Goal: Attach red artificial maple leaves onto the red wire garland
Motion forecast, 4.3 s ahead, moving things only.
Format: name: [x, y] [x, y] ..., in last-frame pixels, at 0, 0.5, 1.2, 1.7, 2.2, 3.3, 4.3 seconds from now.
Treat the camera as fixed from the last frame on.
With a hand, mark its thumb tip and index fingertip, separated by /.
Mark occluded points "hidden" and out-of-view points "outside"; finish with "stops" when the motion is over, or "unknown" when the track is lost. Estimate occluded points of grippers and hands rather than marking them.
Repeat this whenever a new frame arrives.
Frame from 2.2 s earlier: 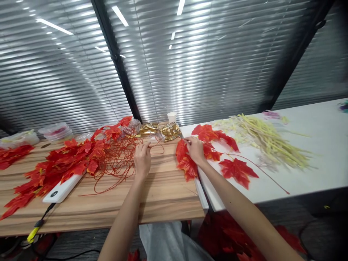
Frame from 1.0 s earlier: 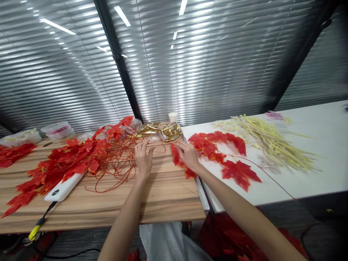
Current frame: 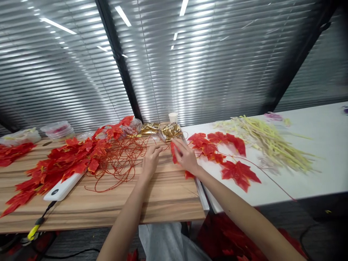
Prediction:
left hand: [160, 152]/[165, 149] [159, 150]/[162, 148] [151, 146]/[152, 145] [157, 149]/[160, 145] [161, 152]/[166, 149] [170, 157]/[173, 157] [156, 154]/[157, 147]
right hand: [176, 150]/[170, 140] [176, 147]/[174, 147] [198, 133]/[196, 134] [181, 148]/[179, 143] [171, 151]/[166, 148] [172, 149]/[172, 150] [174, 148]/[175, 148]

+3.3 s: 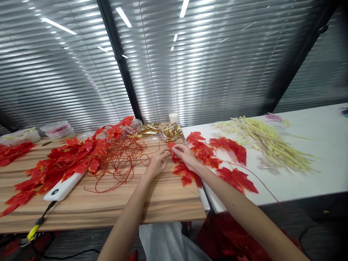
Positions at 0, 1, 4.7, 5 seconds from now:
left hand: [170, 157]/[174, 157] [156, 154]/[158, 147] unknown

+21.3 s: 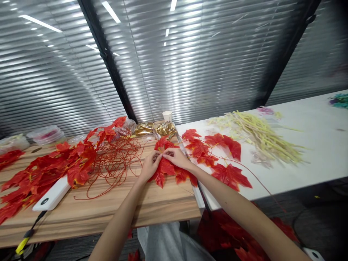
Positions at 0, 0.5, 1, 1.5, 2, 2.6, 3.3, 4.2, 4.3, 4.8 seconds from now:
red wire garland with maple leaves: [200, 151] [200, 150] [200, 151] [200, 151] [199, 151] [199, 151] [199, 151] [204, 151] [205, 151] [212, 151]
red maple leaf sprig: [164, 160] [163, 161] [164, 161] [164, 161] [164, 160] [162, 153] [160, 153] [168, 149] [170, 148] [177, 146]
left hand: [163, 155]/[163, 156] [163, 156]/[163, 155] [164, 158]/[165, 156] [165, 158]/[164, 156] [165, 159]/[163, 155] [158, 153]/[156, 148] [158, 153]/[158, 152] [145, 147]/[146, 147] [144, 147]/[146, 146] [142, 147]/[144, 145]
right hand: [164, 156]/[162, 156] [164, 154]/[163, 154] [164, 154]/[164, 153] [165, 150]/[164, 151] [164, 150]/[165, 156] [164, 151]/[164, 152] [164, 152]/[163, 152] [175, 146]/[171, 144] [177, 144]/[173, 143] [185, 140]/[182, 140]

